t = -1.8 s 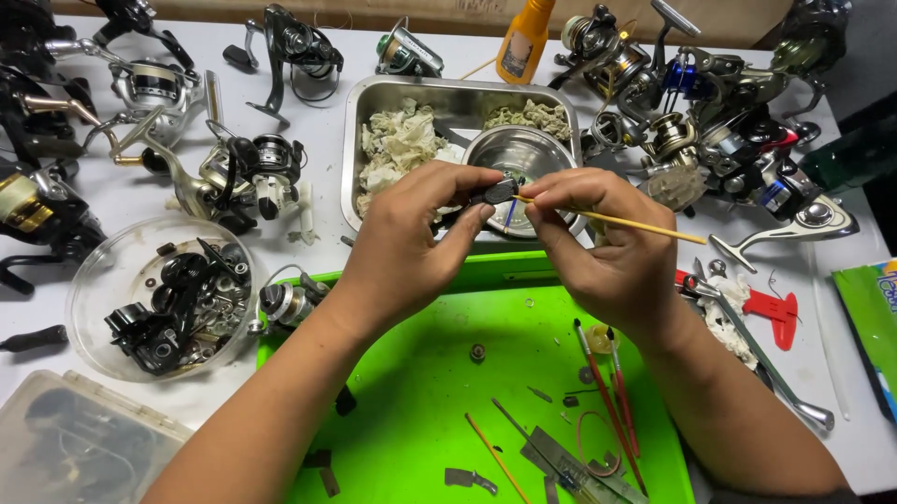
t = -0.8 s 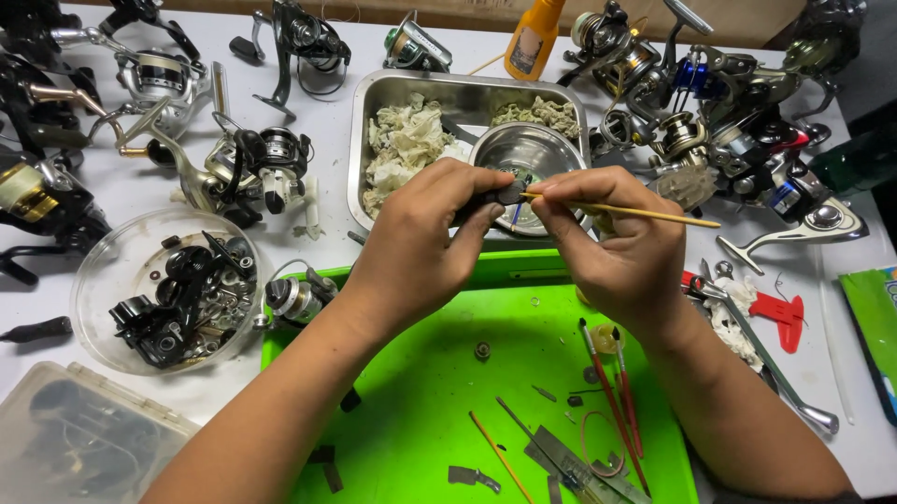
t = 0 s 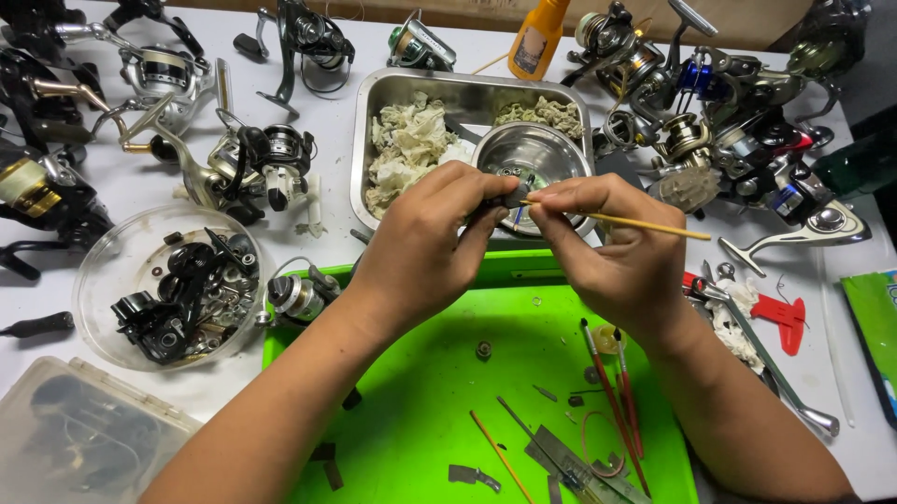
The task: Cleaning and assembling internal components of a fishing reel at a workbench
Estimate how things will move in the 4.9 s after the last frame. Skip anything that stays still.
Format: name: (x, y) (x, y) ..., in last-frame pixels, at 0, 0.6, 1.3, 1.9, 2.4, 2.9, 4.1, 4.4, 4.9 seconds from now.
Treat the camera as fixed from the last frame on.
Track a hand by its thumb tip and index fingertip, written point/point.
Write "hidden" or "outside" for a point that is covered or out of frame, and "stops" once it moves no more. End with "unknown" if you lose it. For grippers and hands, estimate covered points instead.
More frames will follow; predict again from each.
silver reel crank handle with dark knob: (510, 195) (509, 194) (502, 190) (489, 171) (520, 139) (520, 153) (525, 165) (522, 166) (527, 178)
thin wooden skewer: (617, 220) (610, 221) (640, 173) (499, 333) stops
small blue-handled brush: (519, 216) (519, 216) (519, 216) (519, 216) (557, 187) (600, 154) (592, 147) (572, 176) (604, 172)
left hand: (501, 210)/(516, 187) (501, 209)/(513, 186) (498, 202)/(508, 178) (481, 157)/(473, 150) (505, 146)/(507, 124) (508, 157)/(505, 142) (509, 168)/(522, 159) (501, 173)/(514, 161) (506, 182)/(514, 168)
right hand: (531, 201)/(547, 206) (529, 199)/(542, 203) (555, 187)/(562, 180) (546, 219)/(537, 212) (557, 194)/(550, 186) (580, 159)/(579, 151) (577, 148)/(571, 147) (571, 176)/(565, 172) (584, 175)/(583, 167)

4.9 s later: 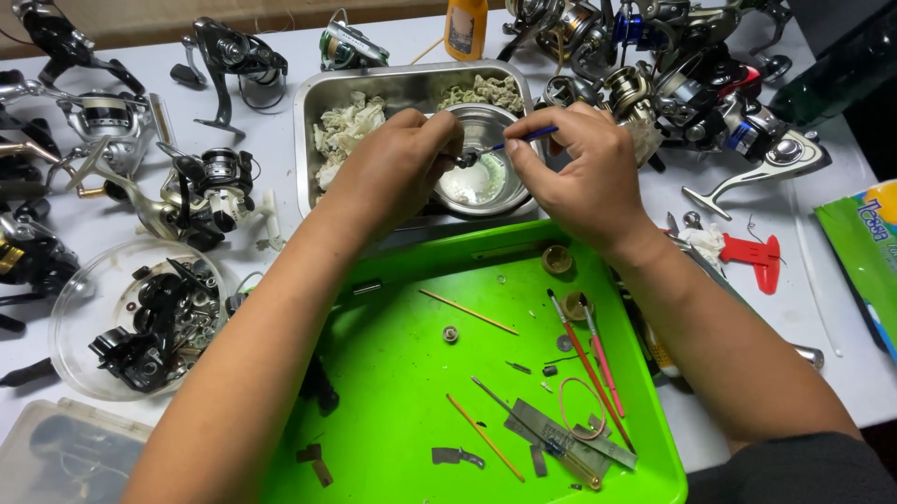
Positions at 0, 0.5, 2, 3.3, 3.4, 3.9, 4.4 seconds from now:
silver reel crank handle with dark knob: (464, 157) (462, 157) (279, 96) (357, 118) (358, 125) (373, 156) (368, 170)
small blue-handled brush: (521, 139) (519, 147) (441, 192) stops
crumpled off-white rag: (348, 127) (348, 127) (353, 135) (377, 147) (379, 154) (399, 200) (389, 199)
left hand: (445, 164)/(448, 148) (446, 164)/(444, 158) (271, 116)/(255, 85) (358, 143)/(394, 139) (363, 145)/(392, 176) (379, 179)/(397, 217) (362, 187)/(378, 220)
right hand: (514, 145)/(510, 137) (511, 151)/(505, 146) (377, 124)/(357, 103) (376, 114)/(370, 105) (377, 112)/(376, 119) (400, 159)/(405, 140) (393, 165)/(400, 147)

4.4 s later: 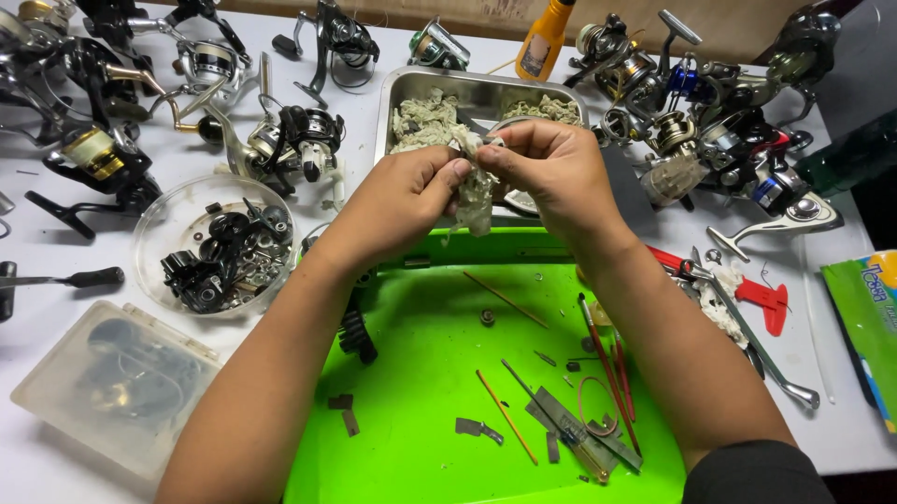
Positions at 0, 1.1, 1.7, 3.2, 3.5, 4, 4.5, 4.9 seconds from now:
silver reel crank handle with dark knob: (461, 151) (472, 160) (481, 146) (453, 110) (361, 60) (393, 85) (420, 134) (425, 133)
crumpled off-white rag: (474, 179) (469, 159) (494, 172) (487, 155) (446, 74) (417, 128) (400, 121) (407, 132)
left hand: (458, 163)/(461, 196) (468, 176)/(457, 97) (465, 169)/(480, 121) (447, 144)/(430, 75) (368, 96)/(323, 42) (394, 121)/(391, 119) (427, 151)/(420, 153) (424, 151)/(419, 156)
right hand: (482, 152)/(487, 139) (492, 170)/(496, 134) (512, 134)/(513, 125) (506, 113)/(496, 90) (447, 42)/(443, 24) (429, 105)/(432, 113) (438, 131)/(441, 115) (427, 105)/(434, 124)

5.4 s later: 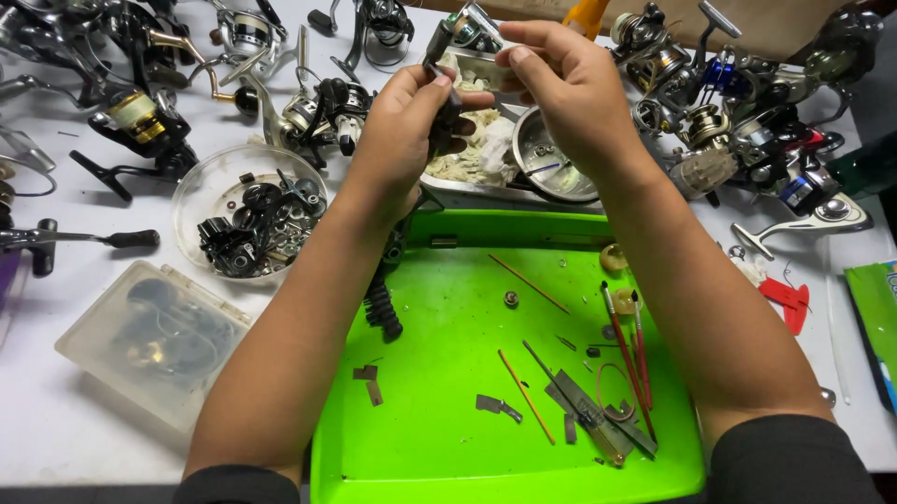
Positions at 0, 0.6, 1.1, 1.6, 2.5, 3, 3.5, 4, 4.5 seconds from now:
silver reel crank handle with dark knob: (440, 59) (517, 208) (437, 461) (464, 452) stops
dark grey and silver spinning reel body: (398, 241) (398, 241) (398, 241) (369, 242) (489, 221) (434, 198) (370, 219) (396, 236) (398, 237)
left hand: (446, 78)/(456, 82) (528, 234)/(530, 204) (382, 252)/(392, 190) (350, 289)/(355, 224) (514, 260)/(510, 221) (455, 227)/(407, 134) (402, 203)/(404, 174) (436, 232)/(443, 213) (518, 223)/(532, 188)
right hand: (514, 53)/(498, 33) (540, 225)/(530, 174) (455, 452)/(444, 435) (426, 211)/(390, 197) (534, 253)/(537, 238) (476, 220)/(482, 213) (417, 233)/(429, 232) (472, 250)/(464, 235) (516, 294)/(518, 288)

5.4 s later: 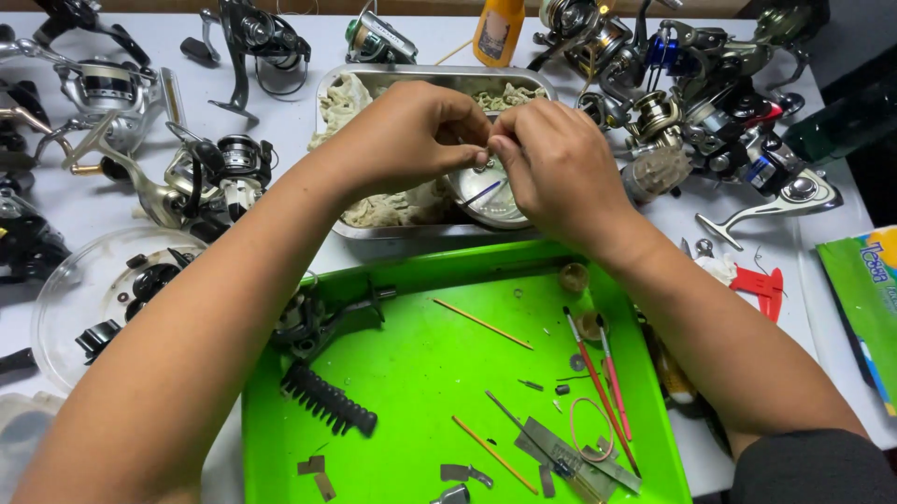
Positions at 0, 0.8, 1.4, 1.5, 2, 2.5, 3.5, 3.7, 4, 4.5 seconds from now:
small blue-handled brush: (482, 193) (482, 193) (482, 193) (482, 193) (481, 188) (528, 146) (569, 144) (561, 163) (542, 173) (540, 173)
small round metal bearing: (485, 157) (308, 214) (422, 231) (444, 228) (477, 160) (467, 166) stops
left hand: (487, 161)/(489, 151) (307, 239)/(321, 212) (417, 252)/(435, 222) (444, 247)/(462, 218) (475, 169)/(486, 148) (462, 172)/(470, 154) (474, 182)/(478, 156) stops
right hand: (497, 141)/(503, 144) (521, 169)/(507, 157) (512, 158)/(493, 149) (512, 159)/(494, 148) (499, 195)/(495, 187) (513, 152)/(512, 150) (545, 139)/(538, 136) (533, 157)/(529, 153) (514, 168)/(511, 160) (515, 169)/(513, 164)

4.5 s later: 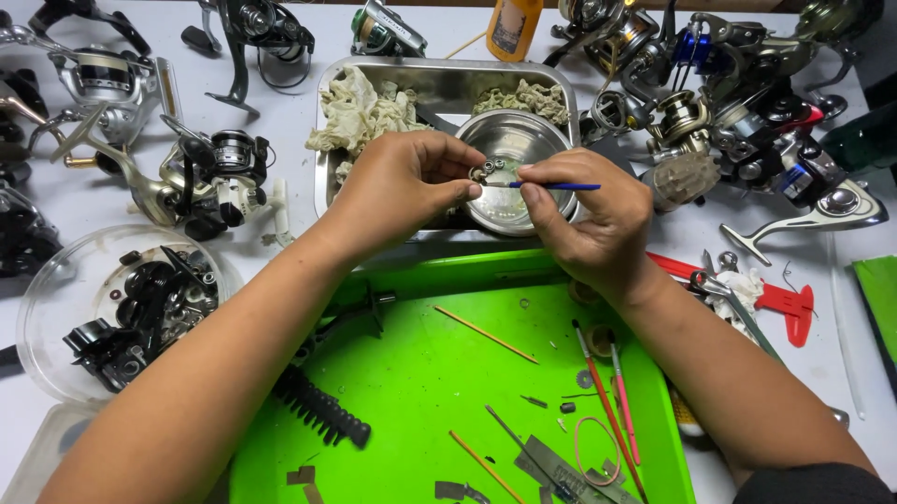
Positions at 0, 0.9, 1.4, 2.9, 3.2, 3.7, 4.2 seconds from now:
small blue-handled brush: (552, 186) (533, 166) (562, 181) (560, 150) (541, 156) (554, 170) (549, 181)
right hand: (525, 182)/(523, 176) (526, 169)/(519, 161) (533, 174)/(529, 167) (539, 150)/(533, 141) (532, 163)/(526, 154) (530, 166)/(525, 156) (524, 179)/(521, 171)

